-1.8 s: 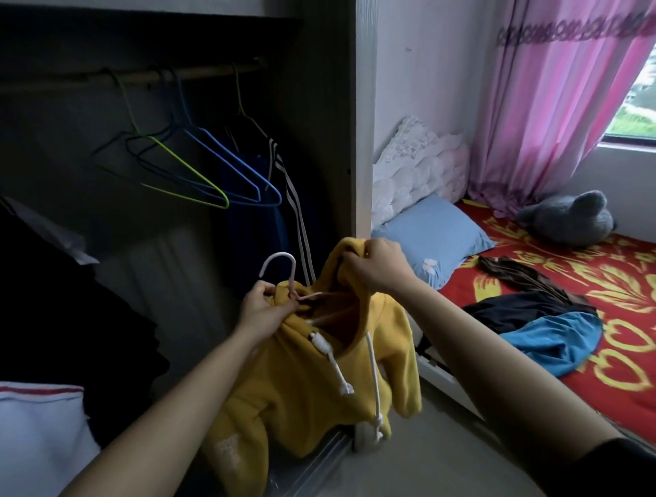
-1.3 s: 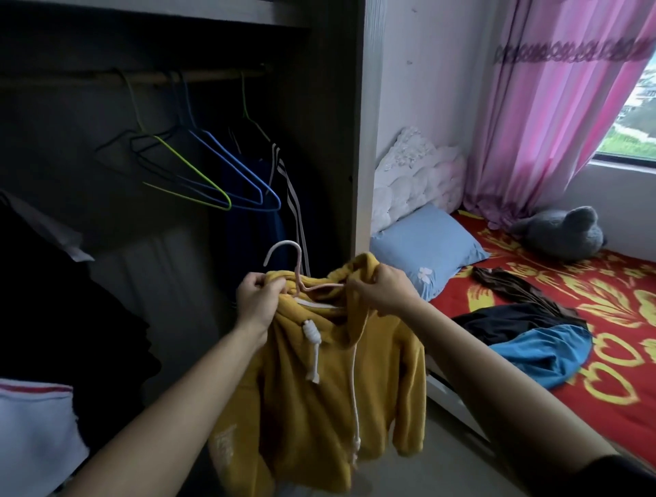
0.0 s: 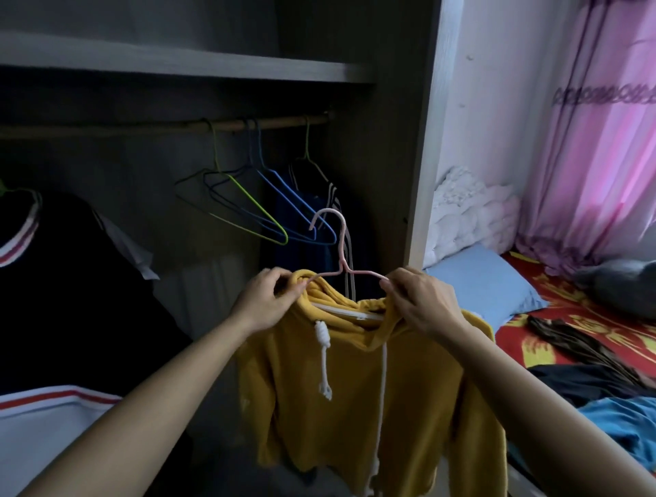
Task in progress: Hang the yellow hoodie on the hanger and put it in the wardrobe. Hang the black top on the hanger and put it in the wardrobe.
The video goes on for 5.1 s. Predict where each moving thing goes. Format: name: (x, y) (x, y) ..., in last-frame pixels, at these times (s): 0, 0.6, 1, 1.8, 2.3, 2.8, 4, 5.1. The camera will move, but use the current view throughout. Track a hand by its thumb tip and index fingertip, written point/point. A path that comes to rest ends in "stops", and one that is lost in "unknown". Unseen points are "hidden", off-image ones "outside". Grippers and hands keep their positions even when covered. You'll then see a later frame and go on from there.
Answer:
yellow hoodie: (364, 395) (383, 388) (358, 343) (293, 271) stops
pink hanger: (345, 277) (369, 277) (338, 229) (272, 171) stops
lime green hanger: (228, 203) (228, 203) (215, 200) (195, 190) (205, 210) stops
blue wire hanger: (279, 205) (271, 201) (253, 210) (229, 204) (236, 207) (258, 229) stops
blue wire hanger: (263, 203) (256, 199) (242, 207) (223, 200) (226, 204) (250, 230) stops
left hand: (303, 283)/(295, 276) (296, 232)/(309, 206) (270, 236)/(271, 228) (229, 226)/(235, 214) (245, 229)/(243, 211) (388, 312)/(386, 275) outside (634, 422)/(614, 399)
right hand: (383, 279)/(385, 284) (404, 286)/(412, 293) (362, 233)/(369, 242) (288, 187)/(284, 173) (305, 243)/(320, 216) (465, 356)/(493, 321) outside outside

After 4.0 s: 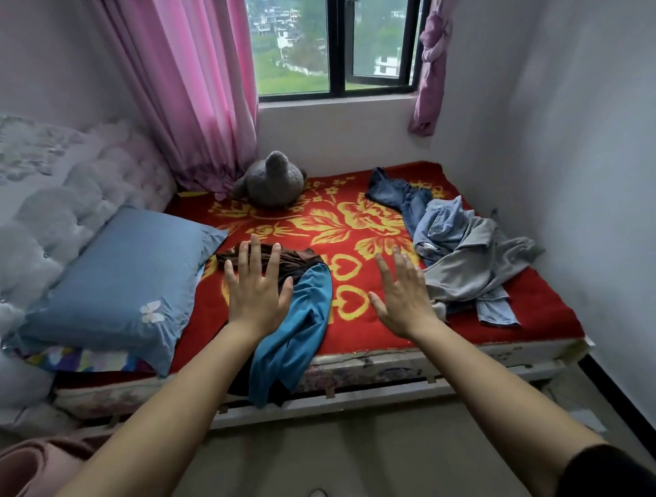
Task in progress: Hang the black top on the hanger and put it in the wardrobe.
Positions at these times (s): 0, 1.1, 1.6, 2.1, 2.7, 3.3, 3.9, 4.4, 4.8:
black and teal top: (282, 328) (282, 328) (276, 312) (275, 322) (280, 269) (287, 259) (189, 358) outside hidden
left hand: (289, 281)/(274, 250) (307, 299)/(292, 290) (296, 324)/(300, 313) (296, 331)/(294, 326) (258, 252)/(258, 233) (222, 225)/(215, 227) (37, 400)/(6, 424) unknown
right hand: (369, 292)/(382, 251) (330, 288)/(334, 278) (314, 279)/(328, 285) (330, 295)/(330, 293) (281, 193)/(277, 201) (302, 199)/(294, 198) (164, 295)/(160, 287) outside unknown

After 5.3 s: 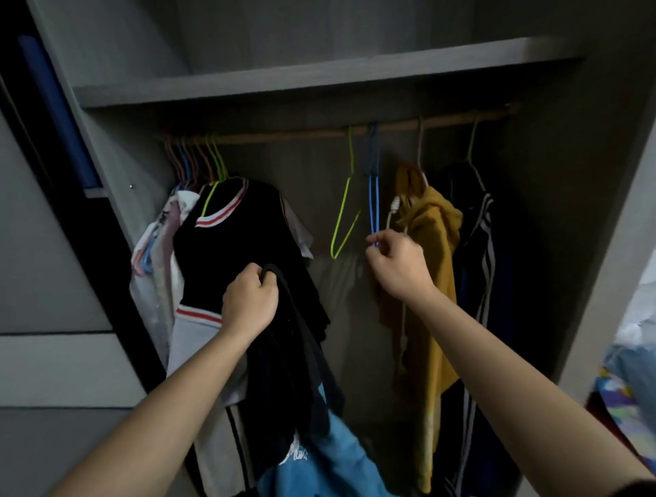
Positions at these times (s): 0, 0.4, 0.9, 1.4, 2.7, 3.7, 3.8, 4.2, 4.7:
blue wire hanger: (377, 205) (379, 204) (374, 204) (390, 310) hidden outside outside outside outside
black and teal top: (292, 400) (281, 342) (266, 341) (276, 422) outside outside outside outside outside
left hand: (266, 271)/(265, 288) (273, 237)/(272, 243) (270, 241)/(268, 246) (337, 315)/(338, 271) outside/(557, 453) (557, 459)/(548, 444) (553, 448)/(536, 442) (615, 469)/(606, 480) outside/(604, 469)
right hand: (371, 246)/(368, 240) (367, 221)/(375, 207) (364, 219)/(373, 210) (402, 367)/(412, 348) unknown

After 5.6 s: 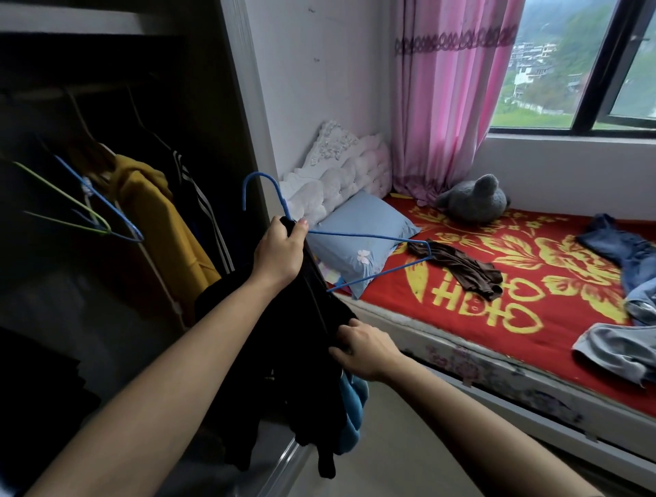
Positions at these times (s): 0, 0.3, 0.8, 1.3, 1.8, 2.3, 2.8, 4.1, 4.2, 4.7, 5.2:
blue wire hanger: (313, 261) (313, 261) (288, 269) (294, 285) (306, 286) (347, 274) (311, 256) outside outside outside outside
black and teal top: (292, 354) (290, 355) (295, 357) (309, 361) (329, 366) (325, 366) (303, 357) (131, 332) (114, 323) (70, 316) (84, 335)
left hand: (303, 217)/(298, 233) (304, 216)/(298, 233) (280, 231)/(273, 245) (297, 253)/(285, 265) (306, 257)/(302, 270) (269, 246)/(268, 266) (237, 238)/(227, 252) outside outside outside outside
right hand: (331, 346)/(338, 338) (336, 326)/(336, 297) (369, 322)/(360, 327) (388, 276)/(385, 282) (360, 278)/(363, 276) (379, 273)/(380, 269) (326, 244)/(327, 242) (8, 198)/(8, 195) outside outside outside

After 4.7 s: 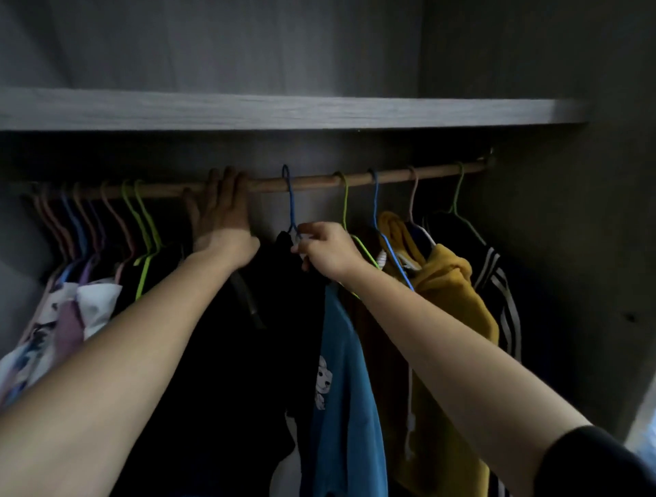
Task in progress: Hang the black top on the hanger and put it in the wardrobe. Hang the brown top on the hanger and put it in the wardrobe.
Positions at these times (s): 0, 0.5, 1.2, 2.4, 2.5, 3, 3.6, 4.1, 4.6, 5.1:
blue wire hanger: (294, 241) (301, 262) stops
black and teal top: (318, 379) (330, 418) stops
left hand: (249, 240)/(239, 176) (265, 229)/(251, 208) outside outside outside outside outside outside outside outside
right hand: (301, 246)/(302, 228) (341, 258)/(332, 249) outside outside outside outside outside outside outside outside

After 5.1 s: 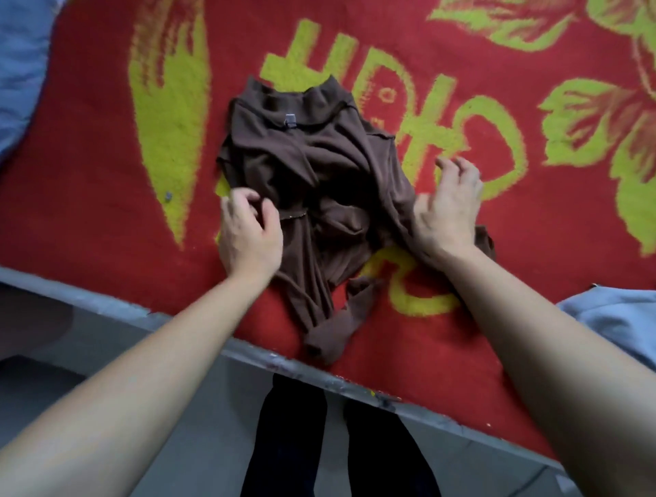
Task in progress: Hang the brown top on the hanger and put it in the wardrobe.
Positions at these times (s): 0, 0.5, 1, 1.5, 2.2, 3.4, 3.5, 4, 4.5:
brown top: (313, 200) (318, 227) (312, 247) hidden hidden hidden hidden hidden hidden
left hand: (263, 202)/(256, 200) (270, 153)/(268, 146) (168, 200)/(168, 178) unknown
right hand: (429, 195)/(443, 161) (315, 152)/(333, 144) (356, 172)/(380, 157) unknown

